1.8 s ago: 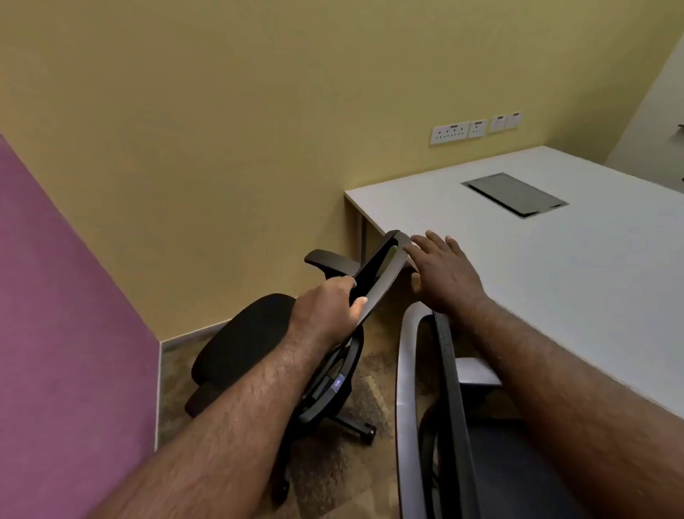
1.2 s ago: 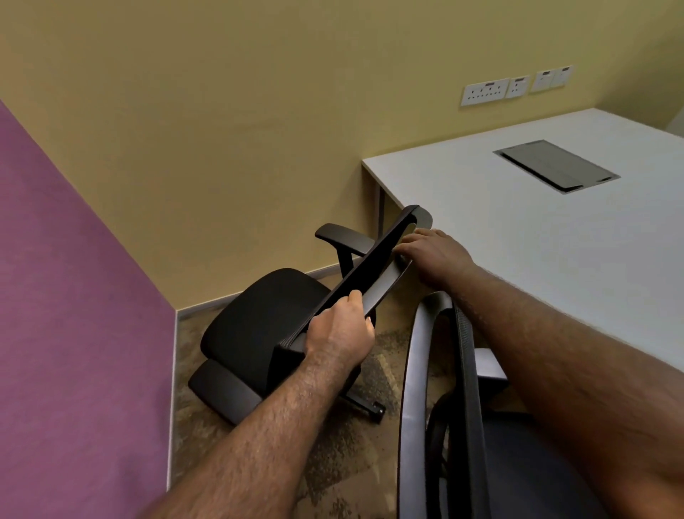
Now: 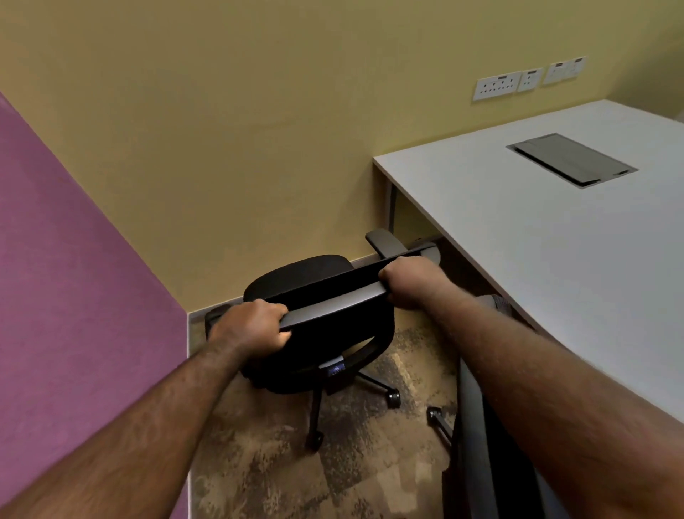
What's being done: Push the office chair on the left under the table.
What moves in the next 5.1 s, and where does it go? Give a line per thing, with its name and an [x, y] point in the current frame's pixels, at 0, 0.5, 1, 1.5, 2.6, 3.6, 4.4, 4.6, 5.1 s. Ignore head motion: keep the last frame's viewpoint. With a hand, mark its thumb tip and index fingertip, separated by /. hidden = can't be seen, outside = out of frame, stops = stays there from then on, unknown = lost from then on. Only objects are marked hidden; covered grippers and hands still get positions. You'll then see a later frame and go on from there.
black office chair: [326, 334] [309, 327] [313, 306] [305, 281] [272, 264] [332, 288] [338, 275] [341, 275] [338, 290]
left hand: [289, 331]/[275, 328] [258, 316]/[249, 313] [248, 282]/[242, 280] [227, 242]/[227, 246] [225, 231]/[235, 211] [398, 252]/[404, 230] [400, 301]/[418, 268] [399, 302]/[418, 270] [386, 324]/[409, 292]
right hand: [388, 289]/[388, 289] [364, 298]/[368, 298] [341, 288]/[347, 288] [299, 265]/[303, 267] [235, 231]/[273, 239] [421, 264]/[441, 271] [418, 271]/[419, 287] [419, 275]/[418, 288] [409, 297]/[403, 308]

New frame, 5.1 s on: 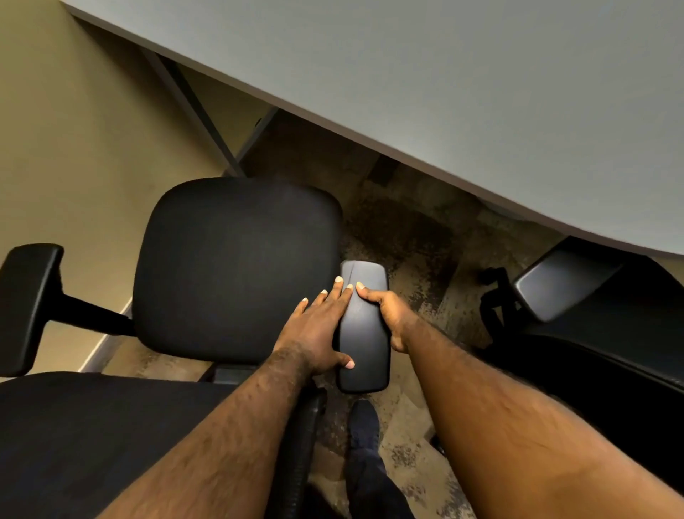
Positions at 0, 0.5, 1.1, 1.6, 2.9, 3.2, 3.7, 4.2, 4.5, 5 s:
black office chair: [224, 342] [207, 341] [201, 383] [201, 383] [170, 393] [186, 361] [205, 281] [224, 215] [230, 191] [224, 153]
left hand: [352, 360]/[347, 279] [336, 347]/[337, 274] [279, 357]/[276, 241] outside outside outside outside outside outside outside
right hand: [352, 288]/[349, 301] [354, 289]/[381, 294] [336, 290]/[381, 237] outside outside outside [5, 512]/[63, 464] [77, 245]/[121, 234] [114, 159]/[148, 155] [119, 77]/[139, 75]

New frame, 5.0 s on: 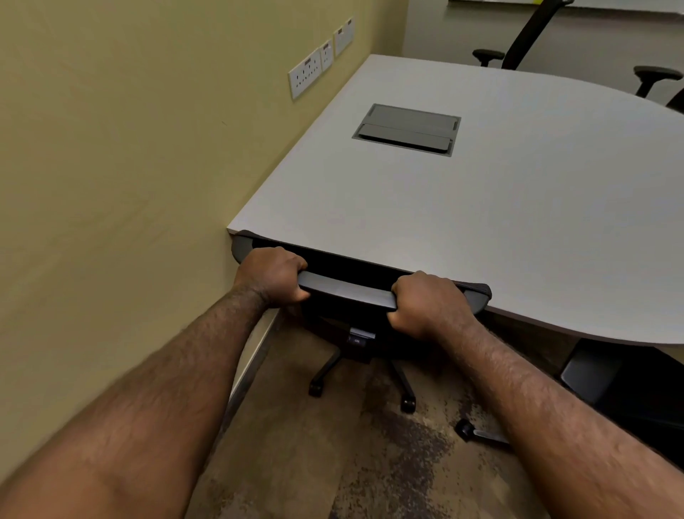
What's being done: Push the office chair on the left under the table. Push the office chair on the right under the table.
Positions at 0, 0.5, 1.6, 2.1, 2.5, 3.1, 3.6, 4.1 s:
black office chair: [355, 312] [349, 299] [344, 290] [350, 287] [393, 301] stops
black office chair: [636, 391] [636, 391] [636, 391] [636, 391] [636, 391] [636, 391] [636, 391] [683, 511]
left hand: [307, 288]/[291, 283] [300, 265]/[286, 261] [291, 255]/[283, 249] [331, 268]/[315, 227] [414, 249]/[399, 196] outside outside outside
right hand: [394, 310]/[400, 308] [380, 287]/[385, 284] [369, 273]/[377, 269] [389, 277]/[415, 232] [507, 285]/[551, 229] outside outside outside

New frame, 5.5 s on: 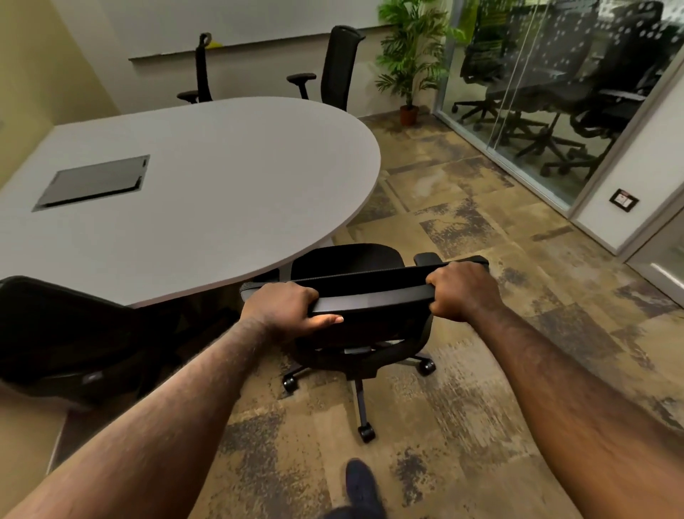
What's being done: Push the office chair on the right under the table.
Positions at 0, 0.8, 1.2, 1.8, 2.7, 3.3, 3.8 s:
black office chair: [361, 323] [354, 281] [350, 266] [346, 259] [333, 256] [321, 255] [315, 253]
left hand: [342, 320]/[306, 313] [371, 246]/[333, 257] [373, 223]/[339, 238] [366, 211]/[333, 228] [345, 209]/[311, 225] [327, 206]/[294, 221] [316, 204]/[284, 218]
right hand: [433, 301]/[435, 293] [422, 223]/[418, 218] [412, 201]/[409, 197] [402, 190]/[400, 185] [386, 191]/[386, 184] [369, 190]/[367, 185] [360, 188]/[361, 182]

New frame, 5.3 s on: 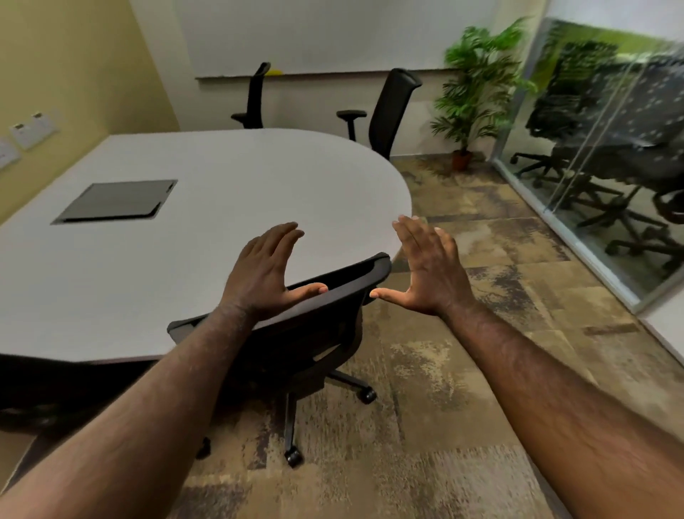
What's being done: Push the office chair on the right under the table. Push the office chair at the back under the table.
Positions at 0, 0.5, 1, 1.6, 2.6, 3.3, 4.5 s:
left hand: [327, 282]/[301, 231] [424, 236]/[397, 189] [491, 185]/[463, 150] [474, 136]/[452, 116] [453, 94]/[433, 84] [424, 69]/[405, 64] [381, 66]/[365, 66]
right hand: [375, 290]/[401, 222] [468, 240]/[503, 195] [536, 185]/[562, 150] [508, 148]/[526, 123] [482, 92]/[488, 78] [447, 75]/[451, 61] [404, 67]/[391, 60]

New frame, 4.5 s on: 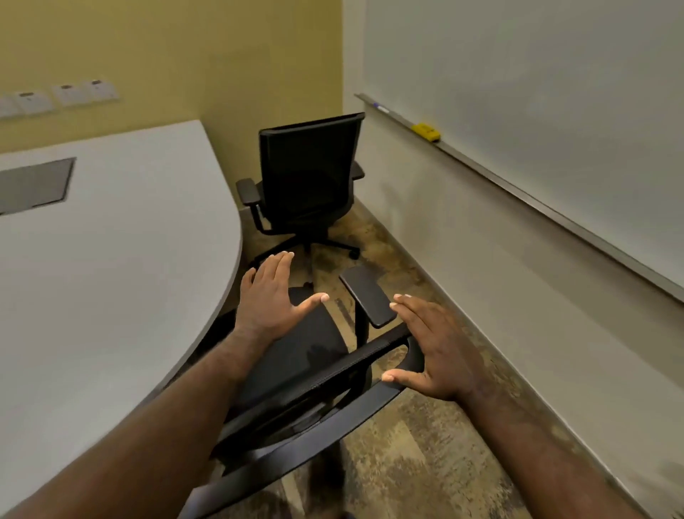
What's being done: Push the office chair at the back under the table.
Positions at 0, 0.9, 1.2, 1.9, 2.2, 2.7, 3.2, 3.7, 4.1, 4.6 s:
black office chair: [299, 391] [295, 402] [299, 400] [314, 415] [312, 415] [314, 403] [314, 403] [314, 403] [309, 399] [308, 404]
left hand: [323, 292]/[289, 252] [304, 468]/[248, 451] [312, 463]/[260, 477] [348, 515]/outside [361, 516]/outside [430, 351]/[366, 343] [417, 296]/[381, 274] [402, 300]/[373, 281] [399, 321]/[369, 291] [397, 325]/[369, 295]
right hand: [381, 370]/[393, 302] [375, 420]/[377, 376] [379, 405]/[393, 393] [419, 438]/[438, 427] [425, 453]/[430, 418] [477, 314]/[462, 281] [443, 283]/[439, 262] [403, 287]/[402, 278] [379, 298]/[379, 302] [377, 304]/[375, 307]

